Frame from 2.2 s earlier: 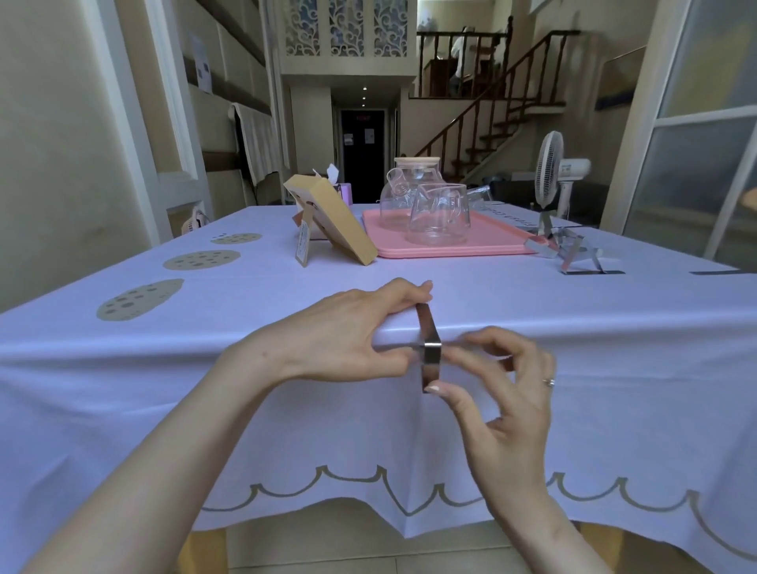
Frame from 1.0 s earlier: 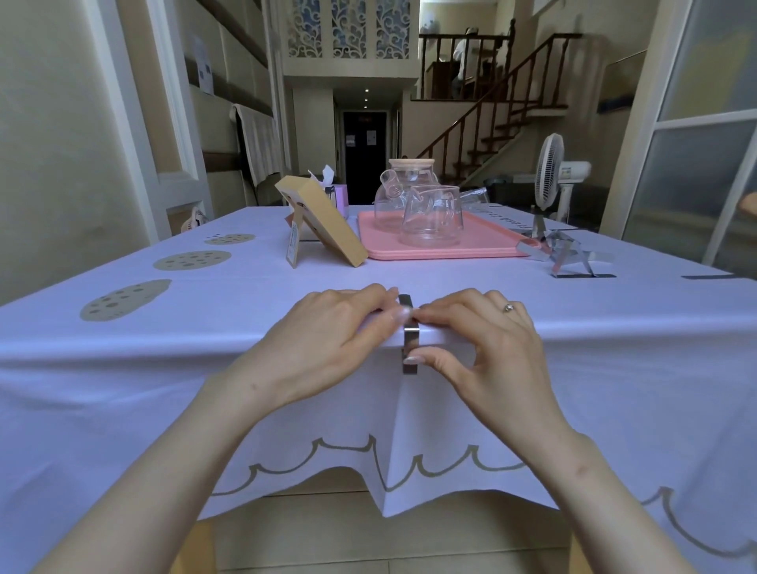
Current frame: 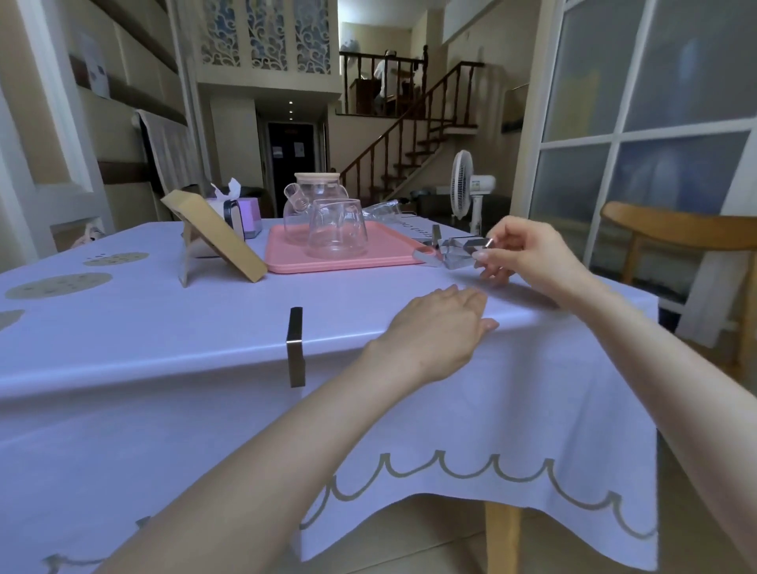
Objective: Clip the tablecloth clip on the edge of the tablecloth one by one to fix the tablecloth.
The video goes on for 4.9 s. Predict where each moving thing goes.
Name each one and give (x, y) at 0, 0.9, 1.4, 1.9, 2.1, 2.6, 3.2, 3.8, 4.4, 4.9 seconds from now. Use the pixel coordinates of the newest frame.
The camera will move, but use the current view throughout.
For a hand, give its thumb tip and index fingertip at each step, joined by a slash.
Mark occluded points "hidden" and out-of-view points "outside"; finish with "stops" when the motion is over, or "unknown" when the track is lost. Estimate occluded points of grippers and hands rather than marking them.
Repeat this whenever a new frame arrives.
metal tablecloth clip: (478, 246) (612, 266) (625, 289) (619, 281) (616, 279) (620, 286) (614, 312) (609, 317) (597, 315) (585, 310)
left hand: (489, 317)/(474, 299) (558, 314)/(538, 291) (561, 313)/(570, 285) (562, 314)/(568, 286) (562, 314)/(568, 284) (562, 313)/(571, 287) (561, 313)/(571, 291) (566, 312)/(561, 285) (566, 312)/(567, 287) (562, 313)/(562, 283)
right hand: (475, 259)/(488, 255) (629, 285)/(618, 290) (628, 303)/(618, 307) (618, 294)/(621, 301) (624, 291)/(617, 297) (627, 302)/(622, 313) (615, 334)/(597, 334) (607, 313)/(598, 291) (598, 318)/(615, 316) (574, 305)/(602, 297)

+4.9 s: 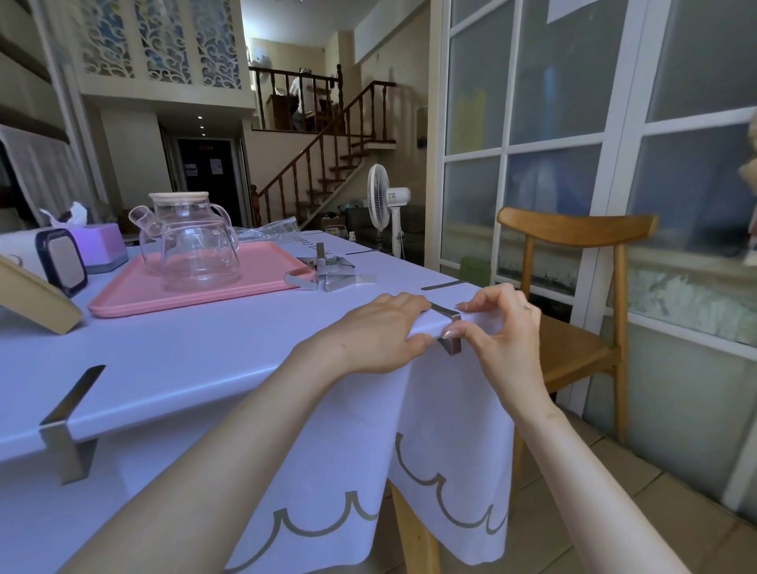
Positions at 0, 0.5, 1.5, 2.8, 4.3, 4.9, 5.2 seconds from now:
metal tablecloth clip: (348, 282) (348, 282) (348, 282) (348, 282) outside outside outside
left hand: (429, 331)/(432, 297) (431, 331)/(434, 299) (431, 330)/(442, 300) (306, 376)/(290, 311) outside outside outside
right hand: (440, 321)/(466, 309) (448, 324)/(452, 317) (541, 303)/(537, 283) (360, 282)/(365, 278) outside outside outside

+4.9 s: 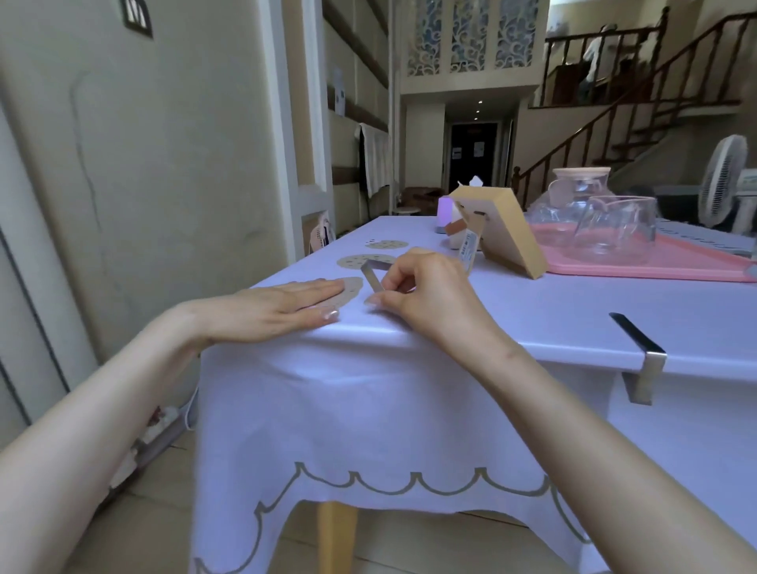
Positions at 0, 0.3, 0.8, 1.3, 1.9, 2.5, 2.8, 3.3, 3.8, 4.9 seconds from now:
metal tablecloth clip: (375, 273) (382, 276) (371, 278) (280, 336) (279, 338) (276, 341) (272, 323) (275, 308) (281, 325) (287, 339)
left hand: (344, 315)/(354, 287) (327, 332)/(351, 286) (310, 338)/(328, 288) (290, 336)/(316, 300) (281, 340)/(304, 307) (290, 338)/(309, 311) (285, 330)/(308, 308) (289, 326)/(305, 305) (298, 331)/(311, 307) (294, 345)/(310, 307)
right hand: (364, 300)/(383, 299) (375, 305)/(390, 295) (367, 308)/(379, 298) (270, 370)/(280, 372) (283, 371)/(282, 371) (282, 355)/(277, 362) (277, 335)/(268, 344) (268, 329)/(262, 329) (271, 353)/(269, 361) (286, 376)/(287, 363)

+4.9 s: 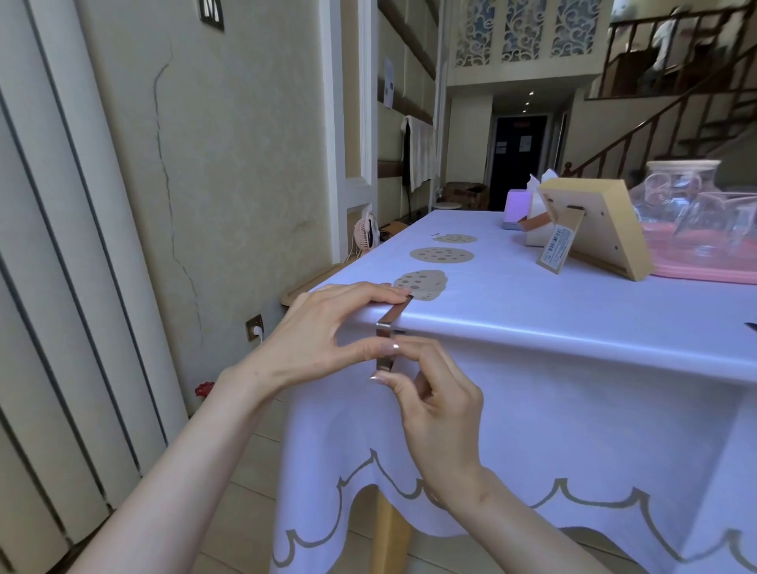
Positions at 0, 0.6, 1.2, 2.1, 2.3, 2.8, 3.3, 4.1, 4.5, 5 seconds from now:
metal tablecloth clip: (388, 329) (388, 328) (388, 322) (400, 313) stops
left hand: (397, 336)/(407, 298) (391, 329)/(393, 304) (387, 323)/(396, 297) (387, 312)/(391, 305) (381, 299)/(389, 309) (550, 301)/(535, 324) (712, 303)/(692, 320) outside outside outside
right hand: (383, 366)/(385, 353) (374, 360)/(425, 319) (376, 347)/(420, 317) (397, 339)/(427, 323) (401, 341)/(427, 323) (560, 292)/(535, 286) (714, 304)/(685, 290) outside outside outside

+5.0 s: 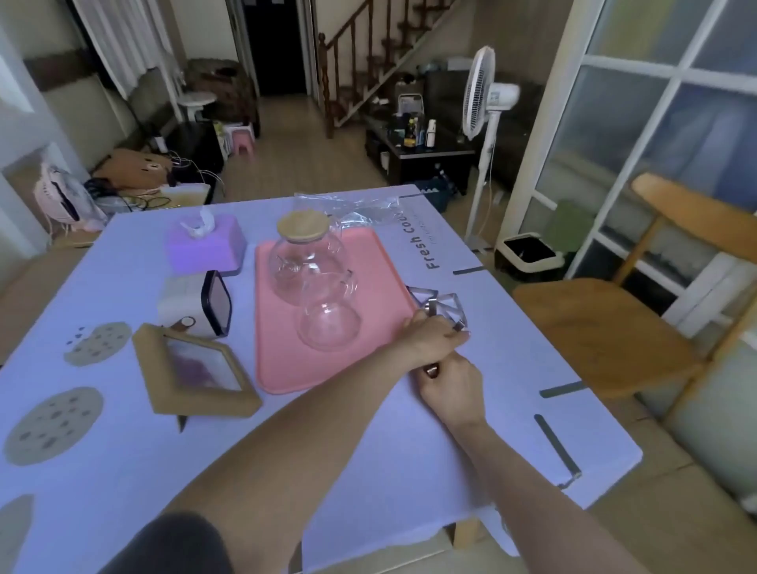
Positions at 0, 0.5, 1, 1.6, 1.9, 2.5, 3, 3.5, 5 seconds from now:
metal tablecloth clip: (431, 310) (376, 329) (335, 366) (260, 408) (83, 399) outside (13, 334) (82, 309) (142, 291)
metal tablecloth clip: (432, 368) (434, 340) (417, 333) (291, 369) (128, 345) outside (30, 326) (90, 302) (127, 322)
metal tablecloth clip: (432, 370) (430, 360) (408, 346) (297, 405) (131, 383) outside (40, 345) (56, 338) (42, 359)
left hand: (468, 332)/(458, 342) (380, 331)/(398, 319) (337, 345)/(352, 339) (282, 381)/(290, 374) (125, 362)/(115, 349) outside (41, 319)/(31, 310) (101, 303)/(99, 292) outside/(81, 330)
right hand: (430, 368)/(430, 363) (438, 353)/(444, 331) (434, 335)/(416, 325) (306, 367)/(286, 353) (153, 348)/(128, 333) (11, 339)/outside (62, 325)/(48, 332) (56, 348)/(57, 345) (36, 369)/(35, 372)

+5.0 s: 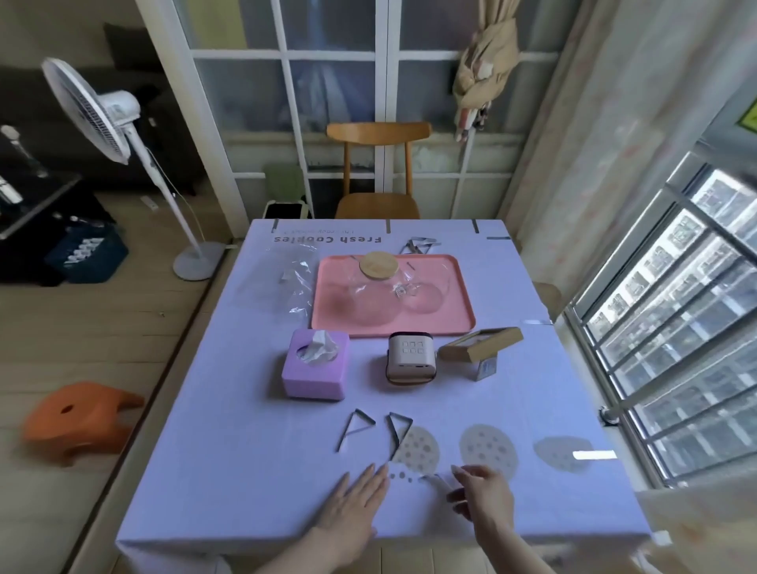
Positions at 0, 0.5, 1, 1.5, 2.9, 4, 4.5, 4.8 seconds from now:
metal tablecloth clip: (439, 480) (437, 476) (442, 489) (441, 478) (415, 497) (408, 562) (400, 540) (401, 538)
left hand: outside/(378, 495) (407, 541)/(406, 463) (394, 565)/(391, 492) (400, 569)/(402, 479) (399, 535)/(410, 485) (393, 531)/(400, 507) (384, 528)/(403, 513) (384, 527)/(402, 517)
right hand: (455, 471)/(455, 475) (449, 476)/(453, 489) (449, 496)/(454, 503) (440, 483)/(444, 502) (412, 503)/(418, 496) outside/(406, 571) (387, 559)/(396, 557) (393, 551)/(399, 552)

